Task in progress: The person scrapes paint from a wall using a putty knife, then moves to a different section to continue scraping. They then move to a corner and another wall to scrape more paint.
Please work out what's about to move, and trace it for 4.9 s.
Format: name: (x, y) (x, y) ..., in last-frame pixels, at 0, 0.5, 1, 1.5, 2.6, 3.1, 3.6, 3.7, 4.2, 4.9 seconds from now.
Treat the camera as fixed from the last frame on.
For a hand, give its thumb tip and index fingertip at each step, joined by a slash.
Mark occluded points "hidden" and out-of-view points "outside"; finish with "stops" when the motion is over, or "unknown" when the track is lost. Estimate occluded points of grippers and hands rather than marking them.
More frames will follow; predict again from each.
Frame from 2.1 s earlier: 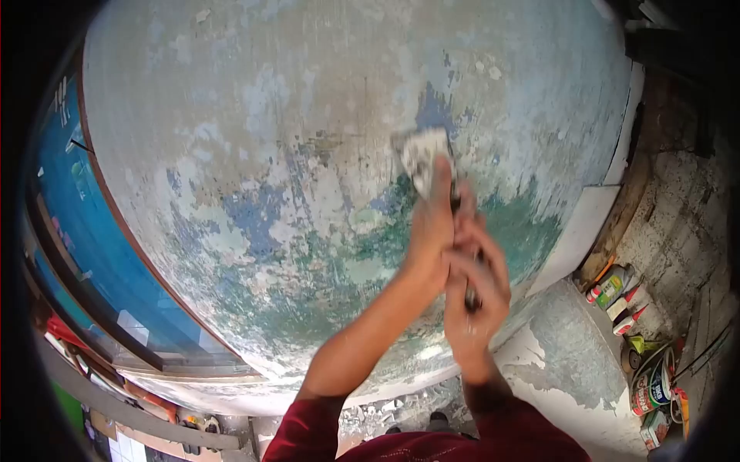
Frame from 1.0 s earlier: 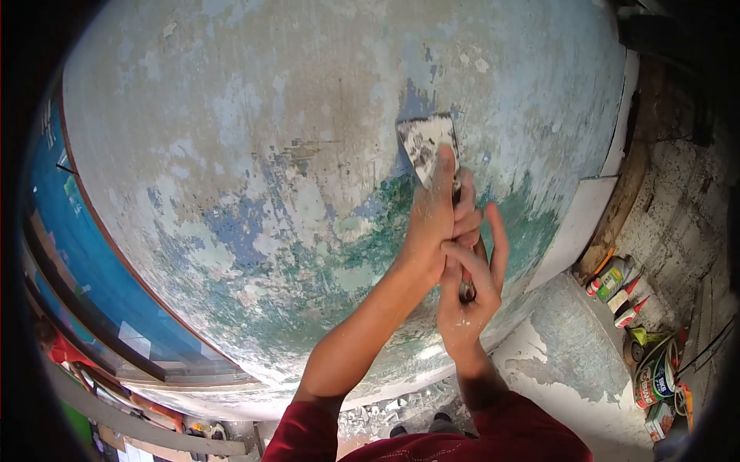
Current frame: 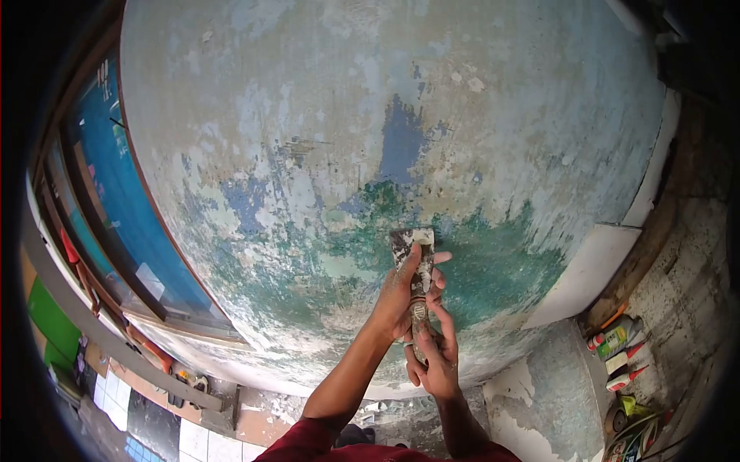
metal putty knife: (420, 264) (402, 241) (403, 231) (409, 233) (406, 247) (404, 242) (392, 257) (389, 220) (381, 263) (372, 285)
left hand: (415, 244)/(444, 256) (406, 225)/(430, 248) (412, 218)/(433, 240) (419, 221)/(439, 248) (414, 234)/(433, 257) (412, 234)/(431, 258) (398, 251)/(417, 274) (397, 210)/(420, 235) (387, 256)/(407, 278) (375, 280)/(391, 301)
right hand: (423, 333)/(427, 303) (406, 321)/(408, 295) (403, 315)/(389, 317) (407, 316)/(393, 319) (399, 320)/(386, 323) (394, 319)/(380, 321) (387, 332)/(374, 333) (392, 304)/(375, 307) (378, 333)/(366, 333) (361, 346)/(353, 348)

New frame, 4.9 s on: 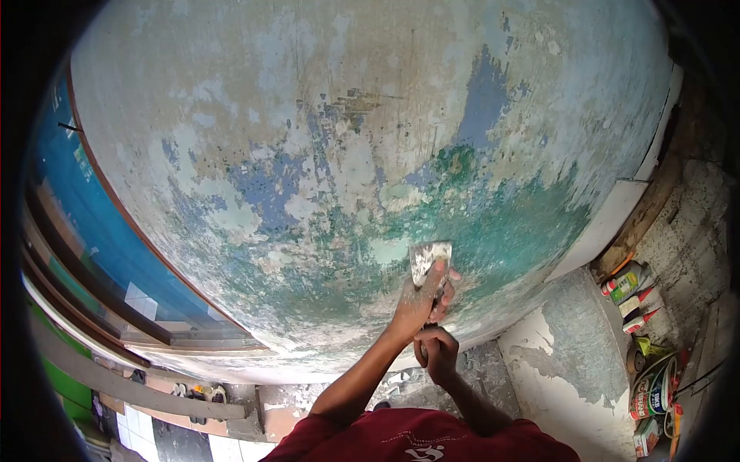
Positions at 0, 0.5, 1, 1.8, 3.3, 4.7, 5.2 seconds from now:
metal putty knife: (429, 264) (422, 272) (428, 274) (429, 271) (409, 284) (411, 280) (411, 270)
left hand: (441, 260)/(454, 279) (432, 268)/(447, 285) (439, 271)/(451, 287) (443, 266)/(453, 283) (416, 277)/(436, 288) (421, 275)/(437, 290) (422, 267)/(439, 283)
right hand: (425, 334)/(415, 338) (412, 336)/(408, 338) (412, 334)/(417, 332) (416, 335)/(421, 331) (409, 346)/(412, 340) (398, 345)/(407, 342) (398, 337)/(408, 334)

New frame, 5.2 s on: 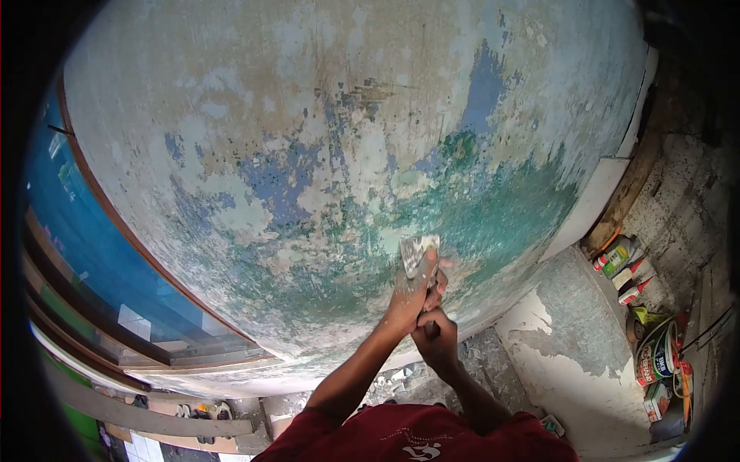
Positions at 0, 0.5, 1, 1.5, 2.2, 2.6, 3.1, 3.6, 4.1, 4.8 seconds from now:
metal putty knife: (419, 258) (422, 247) (426, 256) (428, 255) (434, 230) (423, 249) (420, 242) (430, 232) (410, 259) (400, 269)
left hand: (432, 252)/(447, 267) (435, 241)/(451, 258) (440, 249)/(455, 264) (441, 244)/(457, 257) (450, 224)/(465, 241) (438, 242)/(452, 258) (436, 237)/(451, 251) (447, 226)/(460, 244) (424, 253)/(439, 267) (412, 263)/(429, 278)
right hand: (411, 326)/(420, 321) (408, 318)/(420, 316) (417, 326)/(428, 323) (428, 324)/(437, 321) (425, 312)/(436, 309) (412, 322)/(424, 319) (408, 317)/(419, 314) (411, 308)/(423, 307) (397, 326)/(411, 323) (392, 337)/(404, 333)

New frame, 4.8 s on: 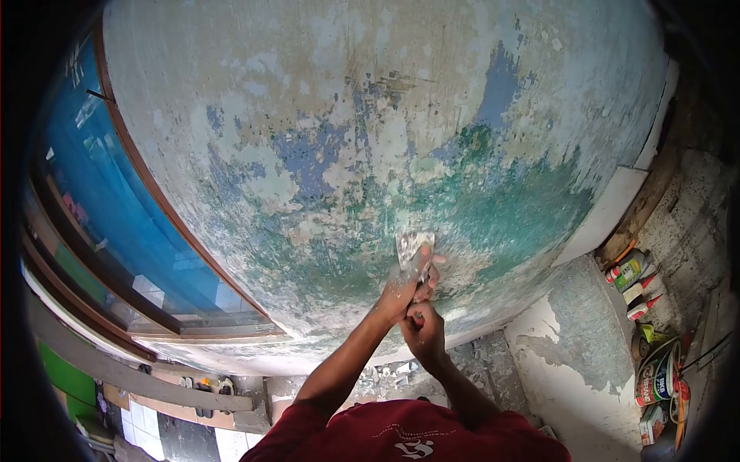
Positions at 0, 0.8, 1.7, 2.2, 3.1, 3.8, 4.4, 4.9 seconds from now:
metal putty knife: (414, 253) (403, 233) (419, 239) (418, 232) (419, 236) (405, 246) (415, 262) (413, 267)
left hand: (425, 247)/(440, 264) (415, 229)/(434, 245) (432, 234)/(448, 253) (431, 228)/(447, 246) (434, 231)/(448, 250) (417, 241)/(434, 259) (429, 254)/(444, 272) (424, 258)/(441, 274)
right hand: (400, 319)/(411, 316) (394, 309)/(406, 304) (408, 309)/(420, 309) (405, 302)/(419, 304) (403, 307)/(417, 305) (393, 315)/(405, 313) (404, 325)/(415, 322) (407, 327)/(419, 324)

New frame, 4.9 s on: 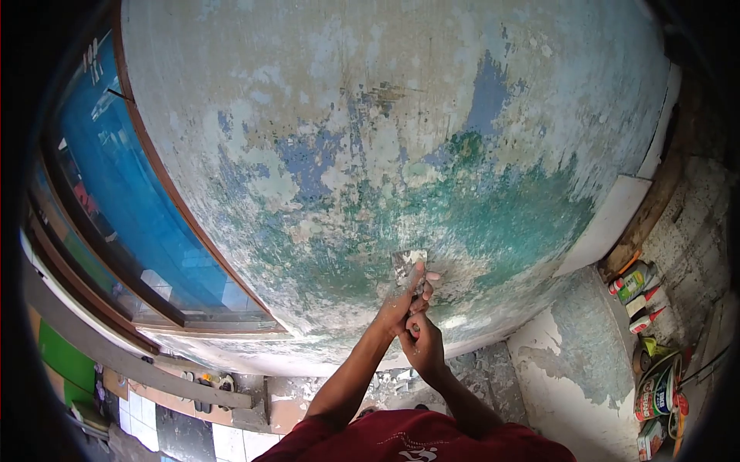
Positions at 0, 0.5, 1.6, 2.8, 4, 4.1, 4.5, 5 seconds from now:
metal putty knife: (408, 269) (396, 265) (322, 238) (295, 256) (292, 252) (290, 247) (288, 247) (293, 251)
left hand: (418, 260)/(435, 277) (400, 259)/(425, 270) (324, 232)/(350, 249) (294, 247)/(323, 268) (297, 248)/(320, 265) (293, 242)/(318, 259) (294, 242)/(318, 260) (298, 247)/(320, 265)
right hand: (401, 328)/(411, 325) (397, 328)/(404, 321) (323, 307)/(329, 303) (295, 323)/(303, 320) (291, 324)/(302, 321) (287, 319)/(298, 316) (281, 315)/(297, 319) (290, 322)/(301, 321)

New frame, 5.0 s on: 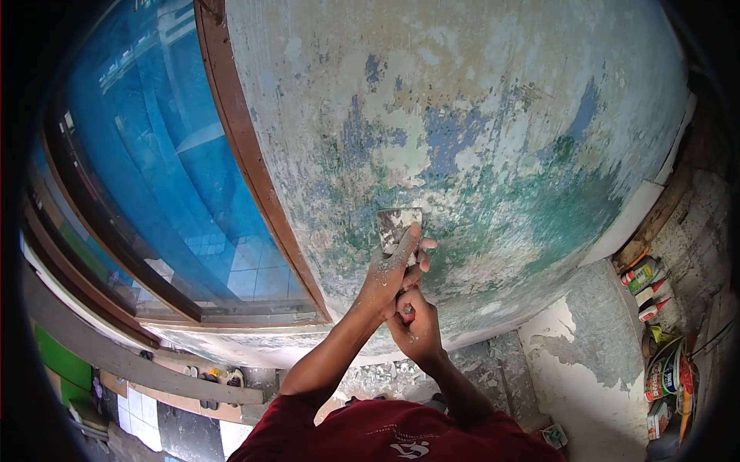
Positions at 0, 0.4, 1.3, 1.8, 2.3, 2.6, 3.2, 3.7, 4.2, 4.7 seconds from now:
metal putty knife: (399, 232) (401, 229) (402, 231) (402, 227) (404, 228) (406, 226) (404, 222) (415, 228) (427, 220) (432, 219)
left hand: (417, 228)/(430, 248) (420, 226)/(433, 246) (421, 226)/(434, 244) (423, 222)/(435, 240) (424, 227)/(435, 244) (428, 227)/(437, 243) (426, 219)/(435, 238) (436, 225)/(446, 245) (447, 218)/(459, 238) (453, 218)/(461, 238)
right hand: (386, 312)/(403, 309) (387, 310)/(403, 308) (390, 306)/(407, 308) (392, 303)/(408, 303) (389, 306)/(408, 307) (390, 305)/(409, 306) (389, 305)/(405, 300) (402, 307)/(417, 301) (410, 297)/(426, 294) (411, 292)/(432, 293)

